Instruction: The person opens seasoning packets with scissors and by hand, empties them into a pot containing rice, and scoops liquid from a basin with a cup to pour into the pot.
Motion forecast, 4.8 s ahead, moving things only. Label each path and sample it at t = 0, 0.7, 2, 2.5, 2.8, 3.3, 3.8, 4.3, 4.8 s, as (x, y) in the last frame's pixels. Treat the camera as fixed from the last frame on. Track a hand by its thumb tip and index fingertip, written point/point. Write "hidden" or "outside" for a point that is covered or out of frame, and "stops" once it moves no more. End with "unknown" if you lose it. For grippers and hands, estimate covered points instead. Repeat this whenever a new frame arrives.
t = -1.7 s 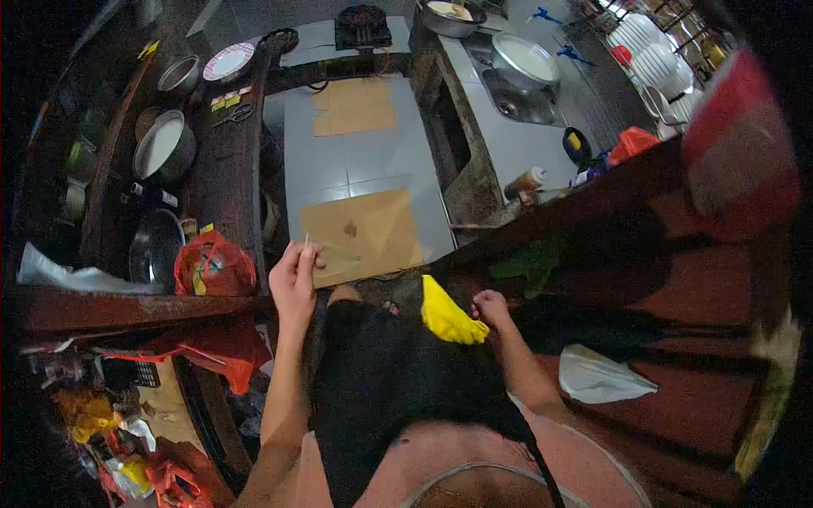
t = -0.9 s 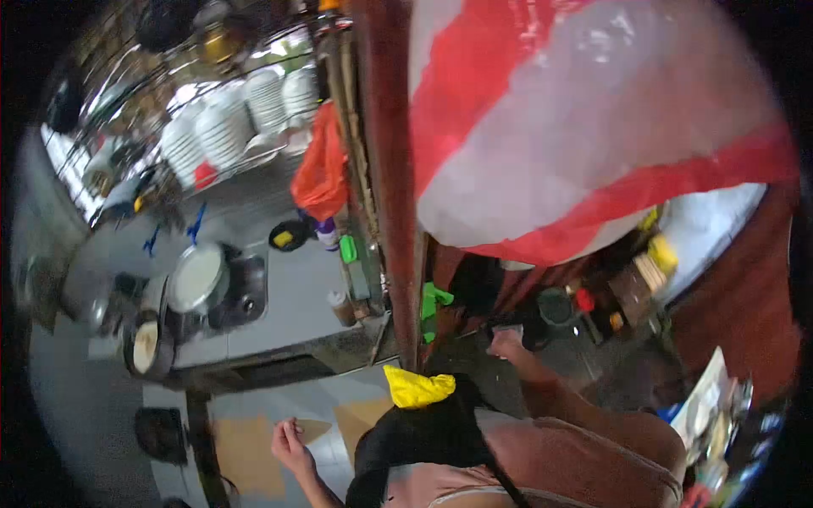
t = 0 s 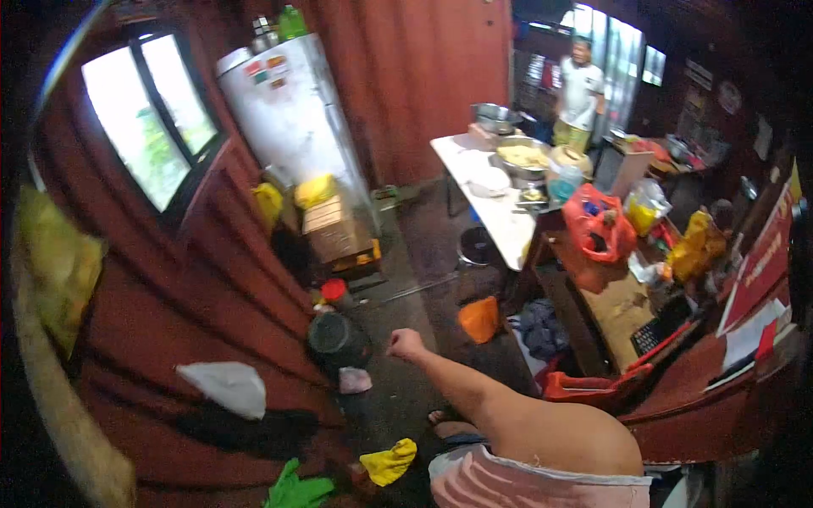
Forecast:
small clear plastic bag of yellowish liquid: hidden (360, 462) (373, 477) (375, 473) (373, 470) (367, 473) (359, 461) (369, 390) (415, 293)
left hand: (322, 507)/(324, 504) (335, 447)/(342, 447) (351, 462)/(357, 458) (355, 457)/(361, 455) (353, 457)/(358, 454) (345, 459)/(353, 458) (336, 448)/(343, 449) (349, 374)/(354, 381) (399, 277)/(404, 283)
right hand: (388, 348)/(393, 342) (460, 404)/(462, 403) (611, 448)/(615, 435) (611, 448)/(609, 446) (614, 447)/(616, 444) (609, 465)/(611, 465) (483, 379)/(485, 375) (513, 260)/(515, 259) (421, 241)/(418, 242)

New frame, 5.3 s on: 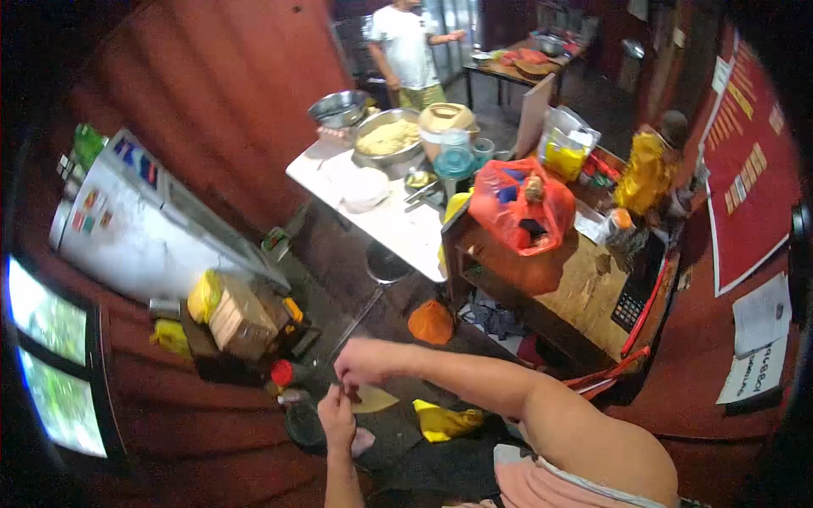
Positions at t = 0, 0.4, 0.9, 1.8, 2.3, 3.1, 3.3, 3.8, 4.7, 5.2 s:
small clear plastic bag of yellowish liquid: (371, 400) (397, 360) (380, 335) (340, 409) (380, 414) (394, 436) (391, 441) (389, 429) (339, 393) (304, 399)
left hand: (345, 386)/(351, 389) (369, 351)/(372, 354) (365, 336)/(368, 344) (331, 385)/(337, 388) (370, 392)/(374, 398) (376, 418)/(383, 420) (372, 419)/(379, 420) (371, 410)/(378, 410) (322, 380)/(330, 382) (283, 391)/(292, 394)
right hand: (349, 379)/(347, 377) (389, 344)/(384, 338) (376, 278)/(378, 277) (518, 444)/(521, 444) (623, 465)/(621, 468) (642, 420)/(646, 422) (643, 420)/(648, 422) (652, 443)/(656, 445) (488, 343)/(489, 339) (387, 213)/(404, 204)

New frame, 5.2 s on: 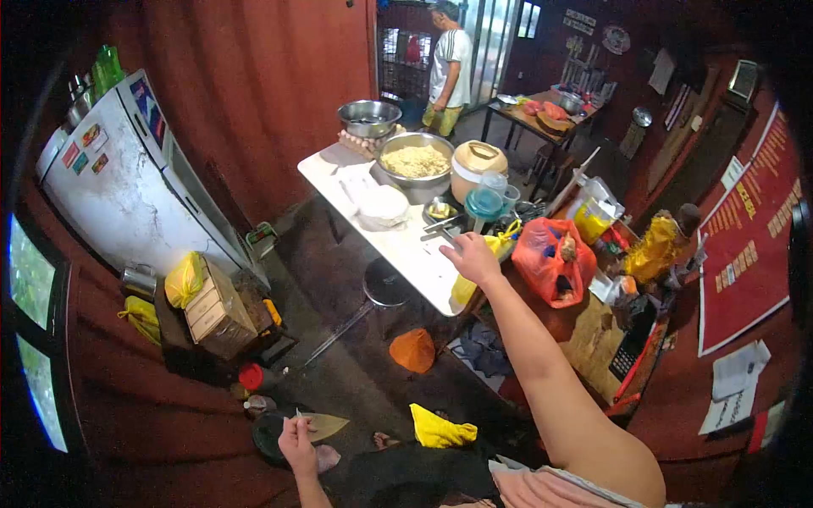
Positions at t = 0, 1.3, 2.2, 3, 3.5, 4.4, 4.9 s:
small clear plastic bag of yellowish liquid: (324, 425) (314, 400) (316, 395) (315, 397) (339, 362) (365, 346) (368, 342)
left hand: (300, 416)/(309, 419) (294, 387)/(304, 392) (296, 390)/(304, 392) (294, 377)/(303, 383) (316, 340)/(325, 344) (341, 323)/(349, 326) (345, 319)/(353, 323)
right hand: (443, 246)/(456, 239) (450, 241)/(462, 249) (446, 240)/(456, 247) (447, 244)/(460, 251) (442, 259)/(456, 261) (453, 242)/(464, 251) (460, 242)/(466, 243)

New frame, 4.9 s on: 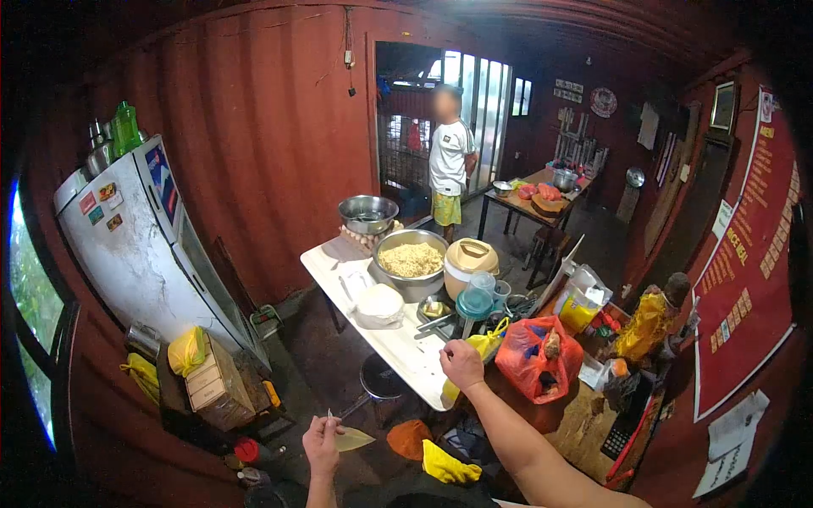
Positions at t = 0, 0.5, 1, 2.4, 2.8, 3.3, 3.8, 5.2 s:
small clear plastic bag of yellowish liquid: (352, 438) (358, 438) (371, 436) (396, 439) (406, 457) (409, 465) (392, 454) (373, 446)
left hand: (331, 418)/(339, 421) (337, 418)/(344, 421) (351, 415)/(357, 418) (410, 415)/(409, 421) (425, 437)/(431, 438) (429, 442)/(433, 447) (410, 432)/(414, 437) (388, 422)/(390, 432)
right hand: (442, 349)/(448, 350) (446, 351)/(448, 345) (444, 351)/(446, 351) (408, 415)/(415, 416) (427, 433)/(432, 433) (433, 438)/(433, 437) (400, 432)/(406, 418) (400, 421)/(408, 416)

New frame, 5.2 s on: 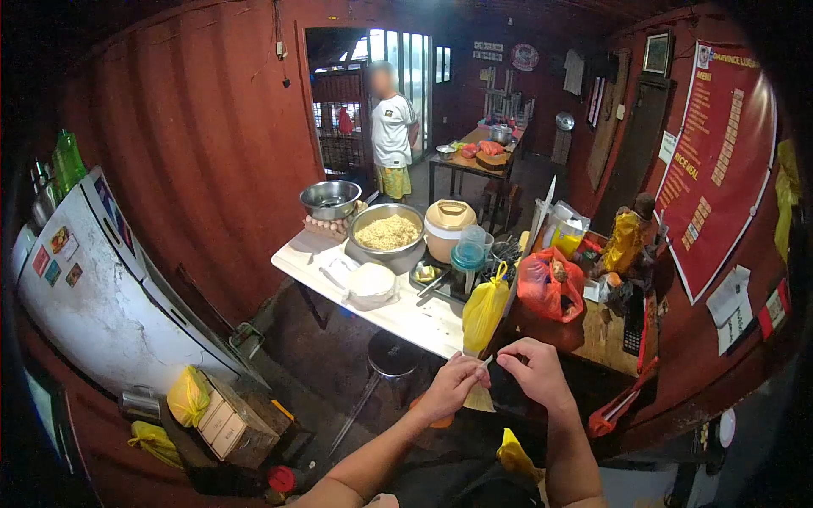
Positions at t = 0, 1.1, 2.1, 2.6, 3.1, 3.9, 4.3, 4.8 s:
small clear plastic bag of yellowish liquid: (479, 396) (479, 394) (469, 396) (467, 394) (477, 400) (498, 413) (549, 439) (616, 480)
left hand: (481, 368)/(483, 378) (479, 364)/(481, 375) (467, 365)/(469, 377) (467, 364)/(469, 375) (476, 372)/(477, 382) (499, 389)/(498, 400) (554, 419)/(549, 428) (625, 462)/(617, 471)
right hand: (503, 356)/(504, 350) (518, 350)/(523, 338) (534, 360)/(549, 337) (542, 361)/(555, 343) (543, 363)/(555, 347) (539, 446)/(549, 434) outside outside

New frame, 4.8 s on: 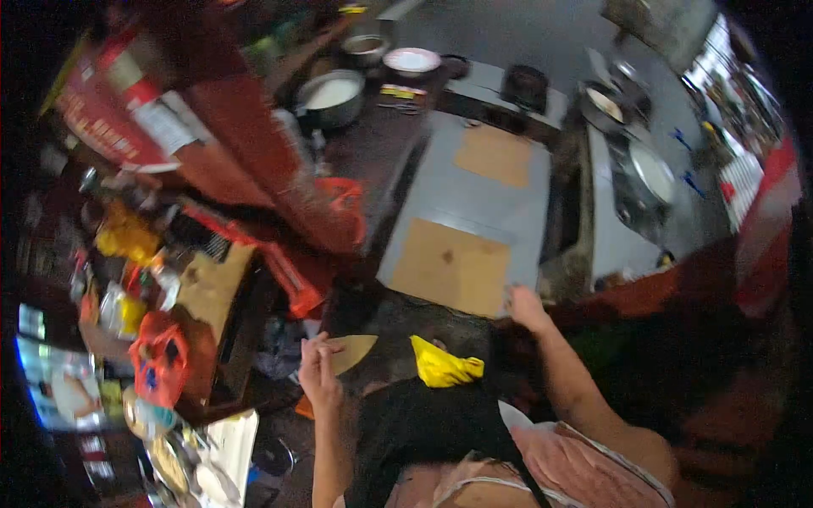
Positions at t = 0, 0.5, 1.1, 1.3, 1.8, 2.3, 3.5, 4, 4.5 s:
small clear plastic bag of yellowish liquid: (351, 349) (411, 267) (423, 219) (419, 205) (421, 182) (528, 107) (609, 73) (613, 73) (619, 82)
left hand: (323, 342)/(338, 344) (392, 248)/(403, 256) (418, 188)/(422, 194) (414, 188)/(419, 192) (409, 165)/(416, 176) (516, 90)/(518, 100) (608, 66)/(605, 70) (611, 68)/(609, 72) (619, 78)/(619, 82)
right hand: (507, 300)/(509, 291) (553, 277)/(564, 272) (519, 260)/(530, 259) (504, 237)/(511, 239) (519, 232)/(528, 234) (556, 238)/(562, 246) (621, 102)/(629, 105) (611, 100)/(618, 102) (609, 95)/(619, 97)

